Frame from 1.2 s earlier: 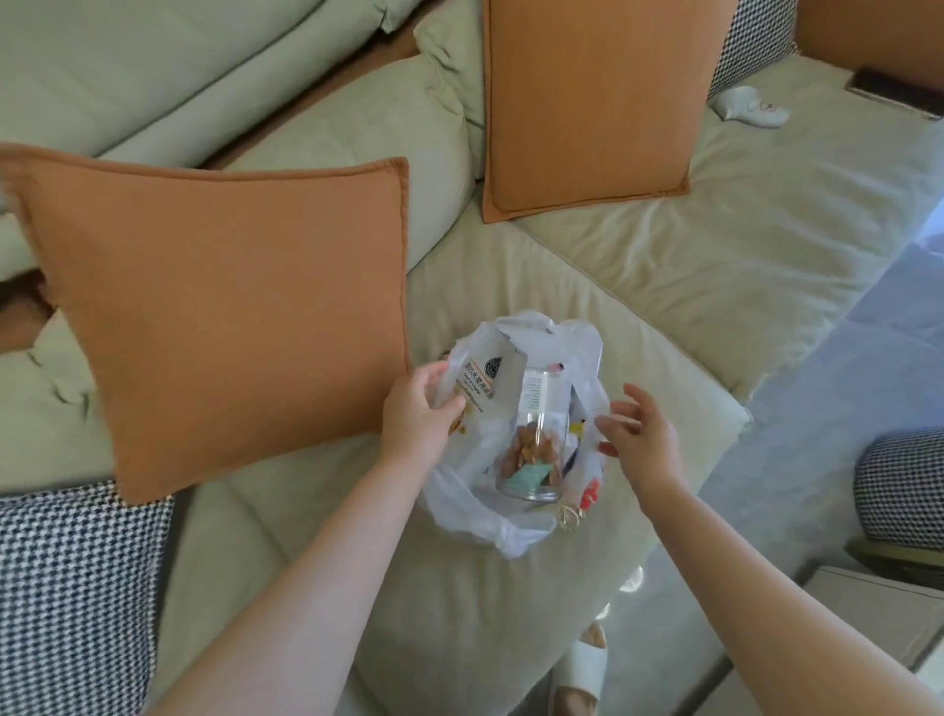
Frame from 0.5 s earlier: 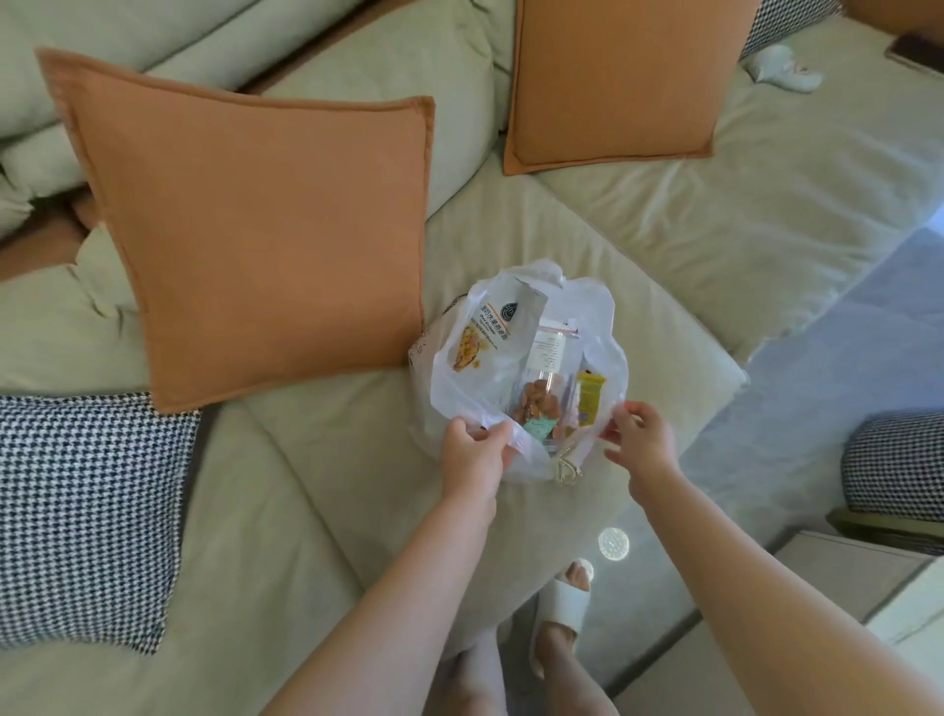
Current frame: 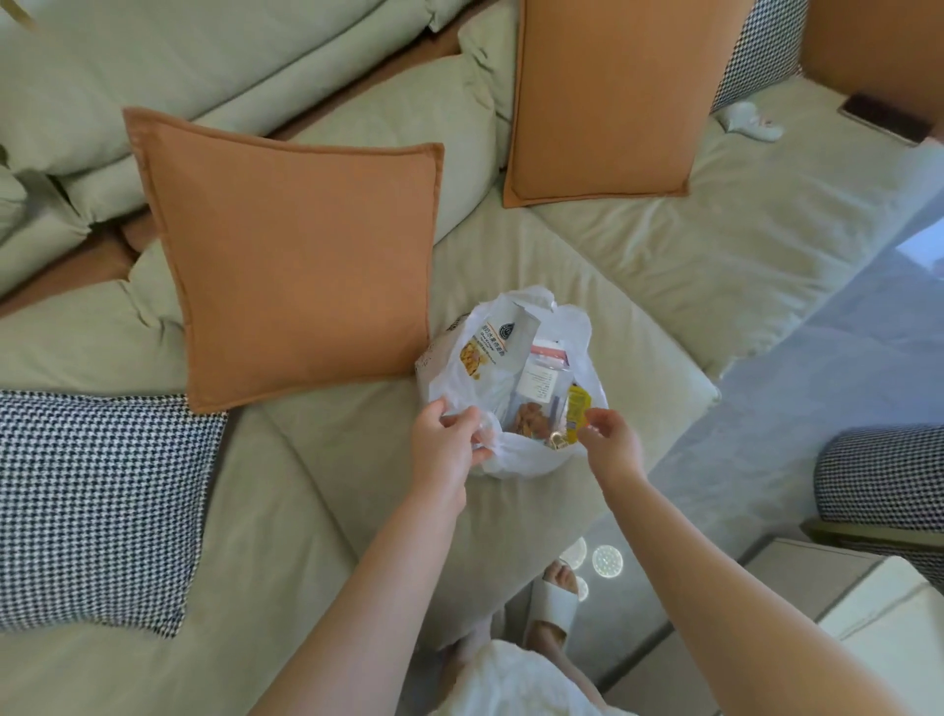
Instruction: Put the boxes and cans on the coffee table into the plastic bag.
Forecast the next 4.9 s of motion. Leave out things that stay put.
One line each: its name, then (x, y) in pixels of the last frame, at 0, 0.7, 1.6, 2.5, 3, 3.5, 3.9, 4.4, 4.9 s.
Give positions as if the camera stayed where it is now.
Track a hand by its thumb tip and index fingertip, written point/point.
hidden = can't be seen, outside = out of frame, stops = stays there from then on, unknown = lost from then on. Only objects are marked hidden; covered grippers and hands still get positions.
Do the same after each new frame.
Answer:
white plastic bag: (513, 384) (610, 261) stops
left hand: (475, 414)/(452, 404) (582, 411)/(583, 372) outside outside outside outside outside outside outside
right hand: (581, 429)/(583, 415) (647, 445)/(662, 419) outside outside outside outside outside outside outside

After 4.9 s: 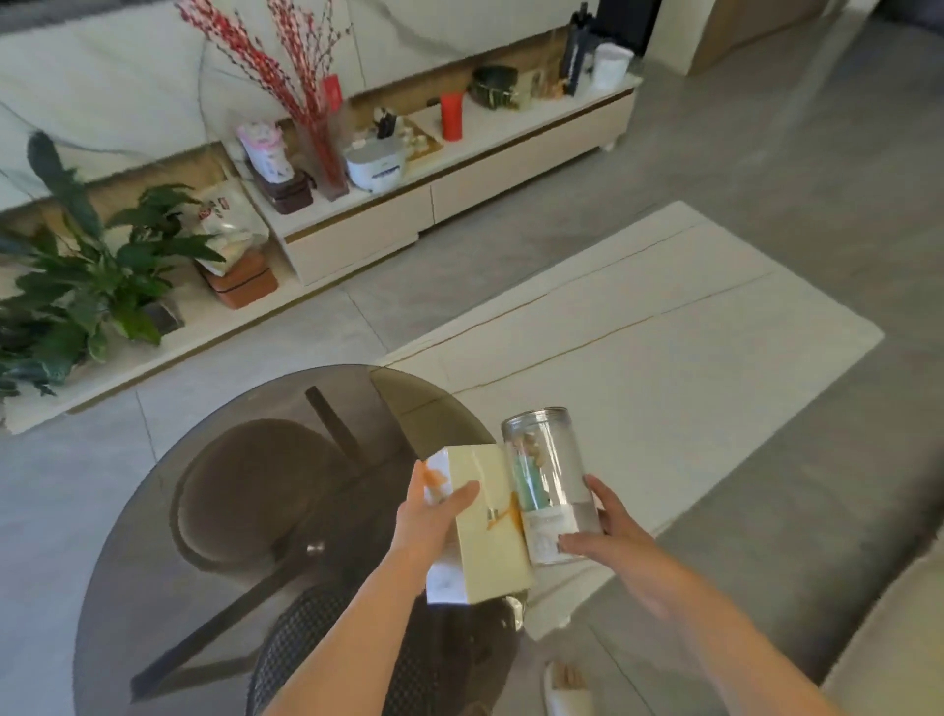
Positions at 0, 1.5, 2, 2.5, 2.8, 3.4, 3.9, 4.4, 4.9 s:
white and orange box: (475, 523) outside outside outside outside outside outside outside outside
clear can with teal label: (550, 484) outside outside outside outside outside outside outside outside
left hand: (479, 481)/(432, 463) outside outside outside outside outside outside outside outside
right hand: (559, 550)/(575, 478) outside outside outside outside outside outside outside outside

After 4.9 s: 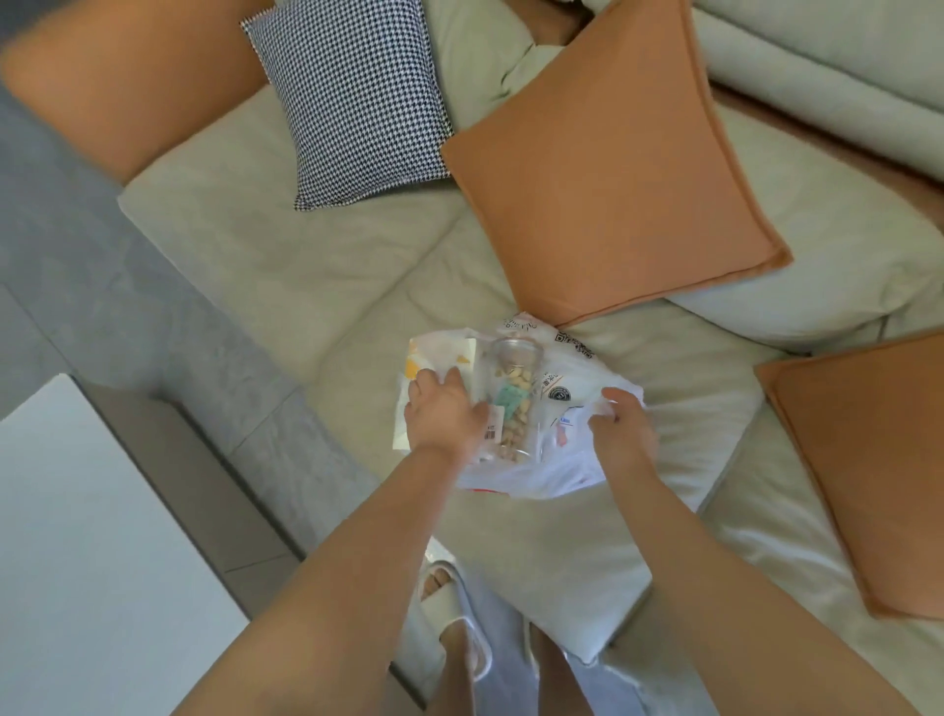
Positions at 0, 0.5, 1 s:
white plastic bag: (543, 416) (559, 397) (528, 357)
white and orange box: (435, 390) (492, 372) (502, 389)
clear can with teal label: (510, 400) (556, 362) (517, 314)
left hand: (481, 398)/(453, 377) (475, 307)/(465, 286) (477, 295)/(456, 274)
right hand: (604, 421)/(605, 393) (631, 343)/(618, 337) (628, 323)/(612, 306)

